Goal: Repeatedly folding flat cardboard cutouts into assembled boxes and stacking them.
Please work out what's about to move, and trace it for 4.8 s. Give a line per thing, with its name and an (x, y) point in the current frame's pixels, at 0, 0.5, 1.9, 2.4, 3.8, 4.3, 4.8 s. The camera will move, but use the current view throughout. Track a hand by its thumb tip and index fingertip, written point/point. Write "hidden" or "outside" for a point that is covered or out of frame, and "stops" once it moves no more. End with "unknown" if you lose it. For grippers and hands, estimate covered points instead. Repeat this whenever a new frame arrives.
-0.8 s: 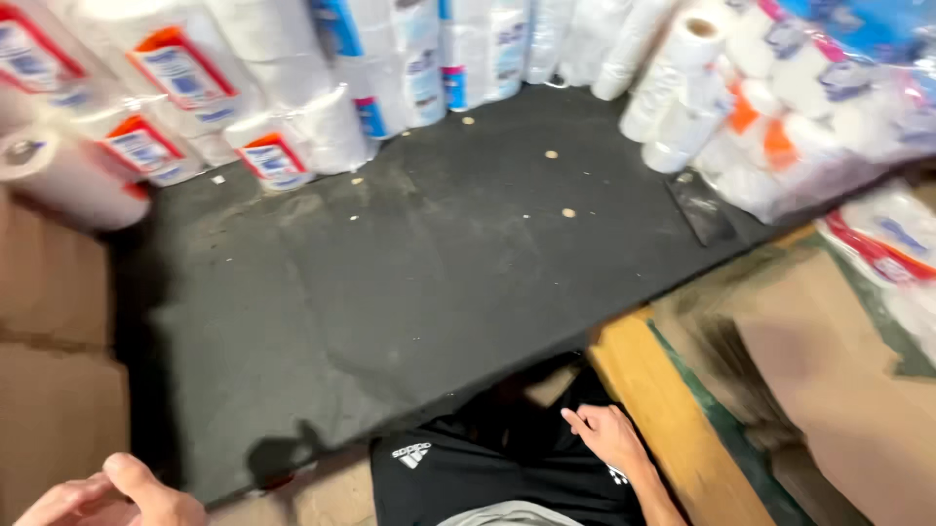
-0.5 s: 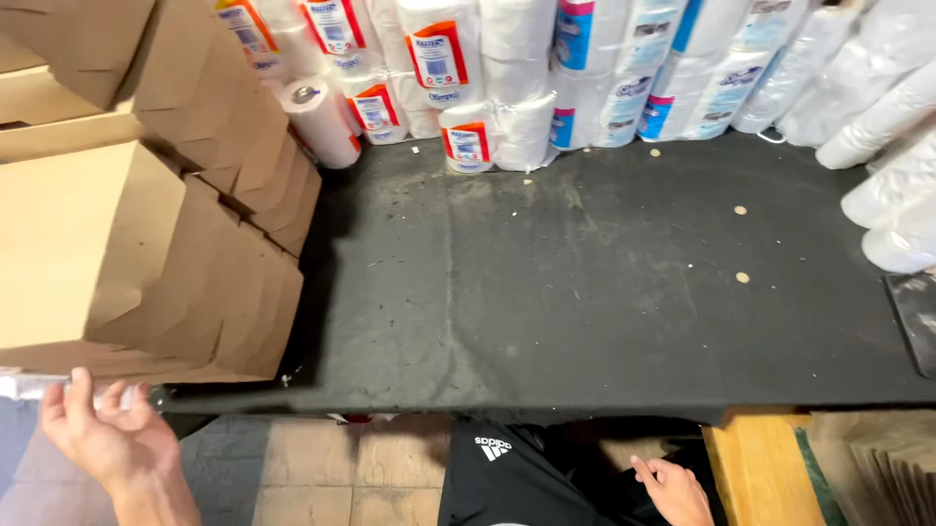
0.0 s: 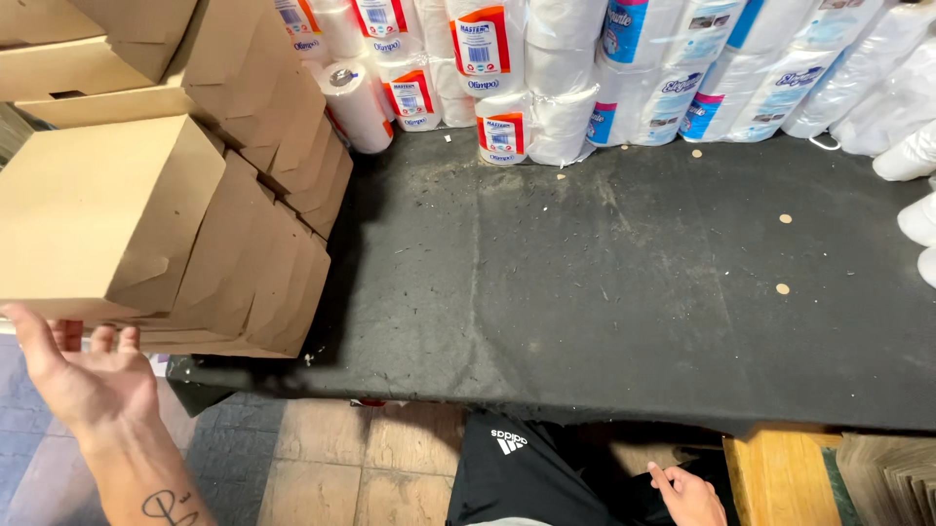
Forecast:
brown cardboard clamshell box: (102, 219) (125, 262) (585, 298) (595, 280) (613, 282) (697, 295) (690, 292)
left hand: (6, 311)/(53, 314) (106, 356)/(63, 368) (432, 405)/(463, 449) (528, 345)/(525, 319) (590, 400)/(592, 357) (543, 382)/(539, 340) (552, 407)/(541, 358)
right hand: (651, 462)/(653, 492) (653, 466)/(654, 495) (555, 440)/(586, 420) (745, 421)/(750, 386) (648, 379)/(642, 372) (735, 392)/(737, 397) (560, 353)/(576, 365)

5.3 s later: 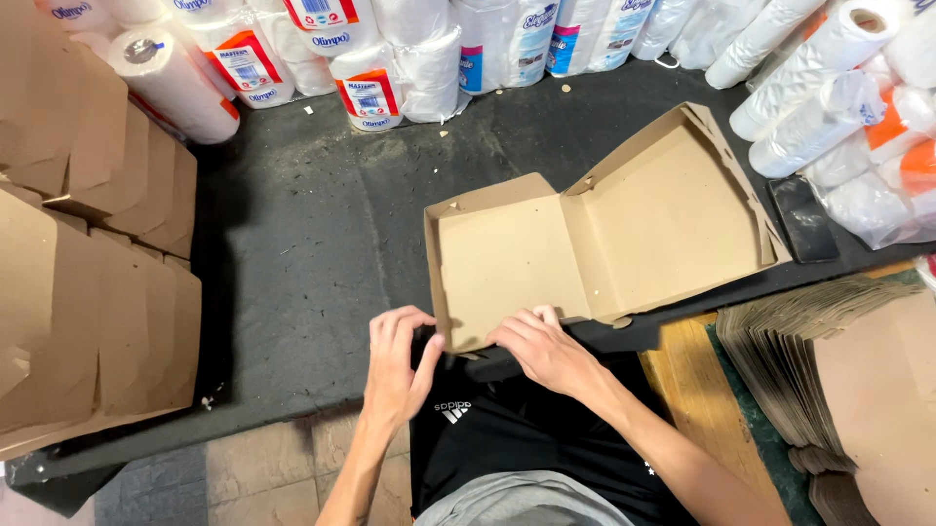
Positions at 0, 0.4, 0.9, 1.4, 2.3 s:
brown cardboard clamshell box: (588, 234) (551, 277) (550, 208) (509, 215) (521, 228)
left hand: (441, 339)/(435, 325) (448, 309)/(457, 309) (550, 312)/(527, 292) (551, 308)/(536, 307) (450, 313)/(466, 299)
right hand: (497, 342)/(497, 346) (602, 362)/(598, 375) (569, 370)/(587, 353) (605, 339)/(604, 334) (500, 305)/(496, 301)

